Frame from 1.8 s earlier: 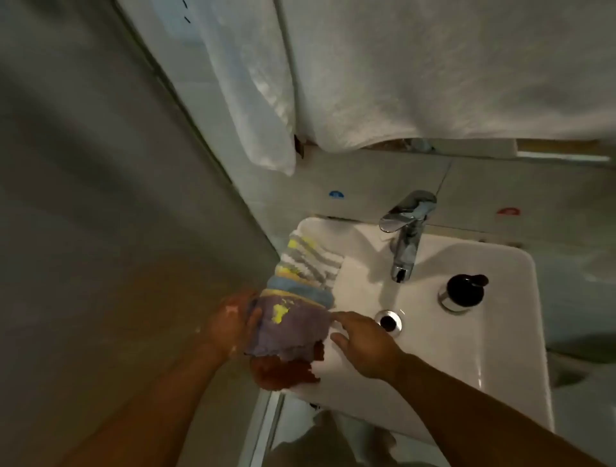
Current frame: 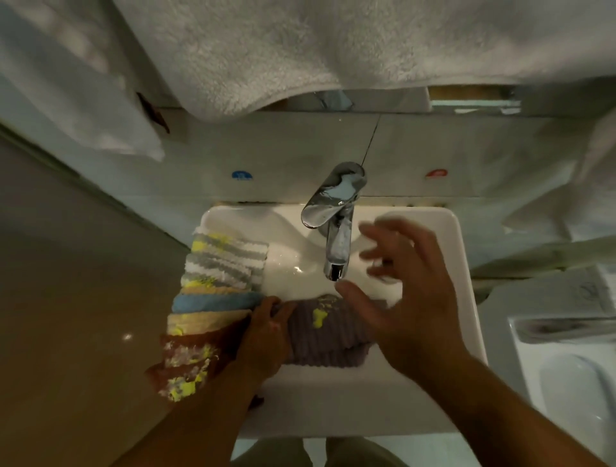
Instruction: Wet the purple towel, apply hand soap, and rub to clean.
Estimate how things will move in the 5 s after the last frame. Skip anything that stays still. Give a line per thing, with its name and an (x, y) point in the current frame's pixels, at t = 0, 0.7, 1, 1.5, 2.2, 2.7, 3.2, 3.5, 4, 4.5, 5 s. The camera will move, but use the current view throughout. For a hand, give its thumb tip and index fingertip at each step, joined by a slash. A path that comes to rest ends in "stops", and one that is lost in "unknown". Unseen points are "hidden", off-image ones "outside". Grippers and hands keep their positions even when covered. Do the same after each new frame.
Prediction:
purple towel: (327, 332) (334, 332) (335, 331) (324, 333) (338, 351) (336, 352) (335, 354) (332, 355) (329, 355) (337, 354) (329, 356)
chrome faucet lever: (333, 195) (331, 188) (331, 181) (336, 182) (336, 182) (336, 182) (336, 182) (336, 182) (336, 182) (335, 182) (330, 194)
left hand: (289, 327)/(292, 302) (288, 329)/(292, 299) (287, 330)/(292, 301) (307, 336)/(291, 316) (303, 353)/(300, 315) (297, 361)/(299, 319) (295, 364)/(296, 321) (291, 362)/(289, 320) stops
right hand: (339, 289)/(358, 230) (320, 211)/(328, 190) (325, 202)/(332, 182) (355, 313)/(350, 305) (355, 360)/(369, 322) (357, 360)/(370, 322) (355, 363)/(368, 323) (352, 365)/(365, 325) (359, 346)/(363, 308) (323, 252)/(334, 181) (342, 294)/(356, 243)

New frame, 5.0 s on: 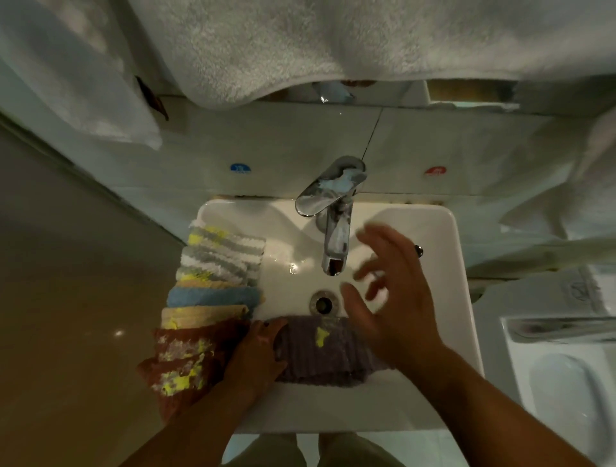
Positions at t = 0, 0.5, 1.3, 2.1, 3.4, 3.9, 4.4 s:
black soap pump bottle: (416, 252) (399, 258) (383, 335) (371, 353) (379, 295) (391, 260) (392, 250)
right hand: (340, 288)/(356, 236) (376, 267)/(408, 238) (363, 347)/(372, 301) (343, 375)/(330, 321) (361, 308)/(364, 263) (372, 269)/(395, 237) (384, 281)/(419, 254)

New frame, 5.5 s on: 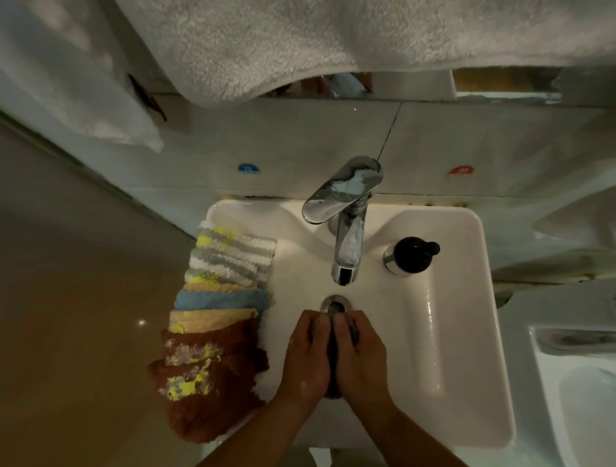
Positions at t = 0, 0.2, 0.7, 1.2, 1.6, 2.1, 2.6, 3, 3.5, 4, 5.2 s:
purple towel: (333, 354) (326, 361) (341, 375) (330, 348) (316, 354) (343, 380) (333, 359) (324, 358) (343, 354) (352, 359) (339, 347)
left hand: (325, 313)/(336, 327) (315, 310)/(327, 316) (333, 324)/(343, 335) (322, 308)/(328, 321) (307, 307)/(317, 315) (331, 328)/(348, 340) (322, 315)/(333, 329) (313, 305)/(320, 316) (333, 319)/(341, 325) (347, 323)/(355, 341) (327, 313)/(337, 323)
right hand: (339, 317)/(330, 321) (331, 314)/(321, 324) (336, 302)/(330, 316) (332, 316)/(326, 329) (313, 332)/(307, 334) (338, 305)/(334, 317) (334, 331)/(329, 341) (325, 340)/(319, 351) (343, 310)/(340, 325) (349, 312)/(347, 326) (344, 312)/(336, 329)

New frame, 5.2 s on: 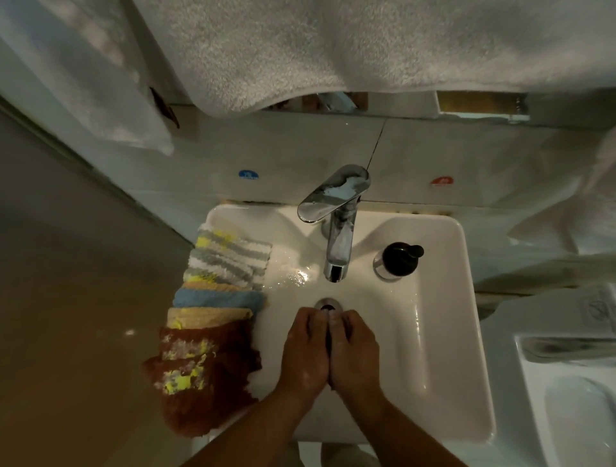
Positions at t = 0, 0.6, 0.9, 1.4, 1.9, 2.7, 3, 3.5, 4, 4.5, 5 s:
purple towel: (329, 345) (338, 354) (344, 360) (339, 353) (319, 345) (321, 364) (329, 352) (321, 356) (325, 330) (331, 333) (323, 324)
left hand: (319, 313)/(328, 322) (343, 318)/(352, 329) (337, 315)/(350, 323) (334, 310)/(340, 324) (316, 303)/(322, 310) (315, 309)/(325, 316) (328, 298)/(328, 303) (317, 298)/(315, 307) (319, 298)/(325, 312) (306, 315)/(309, 319) (306, 313)/(315, 314)
right hand: (335, 311)/(327, 327) (346, 301)/(339, 310) (342, 294)/(337, 308) (342, 309)/(335, 331) (324, 316)/(317, 326) (320, 315)/(317, 325) (332, 325)/(327, 335) (327, 333)/(322, 345) (321, 321)/(317, 328) (353, 308)/(355, 320) (323, 334)/(322, 321)

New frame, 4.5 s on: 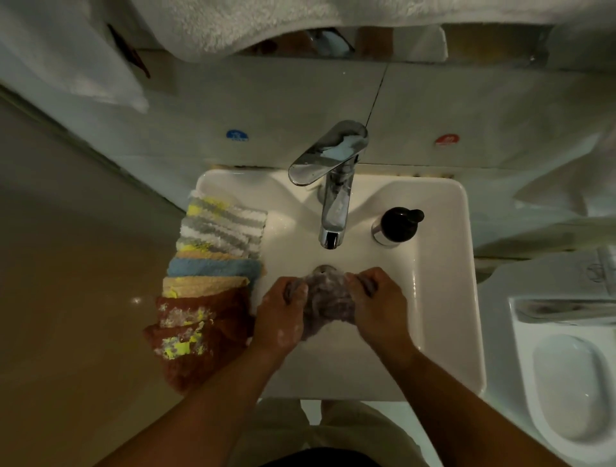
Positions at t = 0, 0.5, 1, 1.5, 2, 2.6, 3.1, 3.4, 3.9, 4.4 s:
purple towel: (328, 299) (320, 290) (322, 281) (319, 311) (345, 302) (322, 306) (336, 304) (321, 306) (321, 288) (323, 294)
left hand: (302, 282)/(306, 285) (303, 280)/(312, 280) (317, 263)/(319, 279) (311, 274)/(320, 282) (348, 277)/(349, 279) (317, 272)/(325, 279) (344, 280)/(338, 284) (314, 263)/(309, 266) (302, 282)/(311, 277) (293, 280)/(303, 277)
right hand: (350, 274)/(352, 286) (319, 300)/(319, 288) (332, 276)/(323, 284) (319, 277)/(318, 292) (348, 260)/(343, 283) (325, 278)/(322, 291) (346, 271)/(335, 291) (333, 280)/(318, 285) (344, 274)/(326, 273) (336, 293)/(330, 279)

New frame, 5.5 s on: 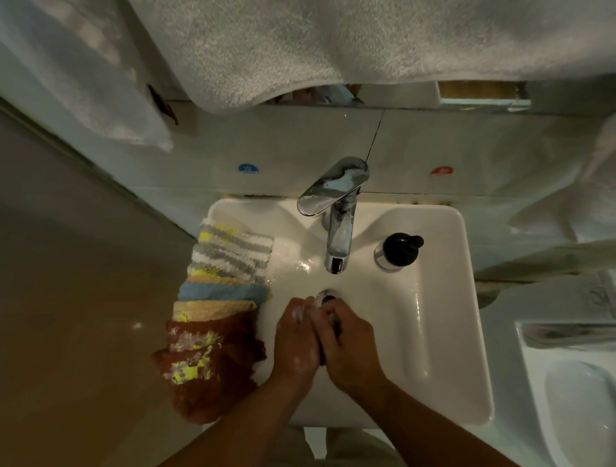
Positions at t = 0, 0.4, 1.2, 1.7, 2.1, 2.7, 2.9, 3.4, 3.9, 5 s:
purple towel: (321, 332) (330, 331) (343, 336) (345, 330) (346, 340) (320, 341) (344, 337) (323, 341) (325, 333) (328, 329)
left hand: (311, 299)/(322, 306) (320, 298)/(331, 312) (335, 306)/(344, 313) (349, 309)/(348, 321) (345, 316)/(342, 333) (313, 295)/(316, 297) (343, 317)/(349, 334) (315, 298)/(318, 306) (320, 302)/(328, 314) (315, 307)/(324, 313)
right hand: (314, 309)/(315, 320) (330, 291)/(328, 308) (350, 285)/(342, 298) (342, 293)/(341, 309) (341, 292)/(340, 296) (320, 324)/(318, 336) (347, 295)/(342, 308) (325, 321)/(324, 336) (325, 309)/(323, 315) (316, 332)/(308, 323)

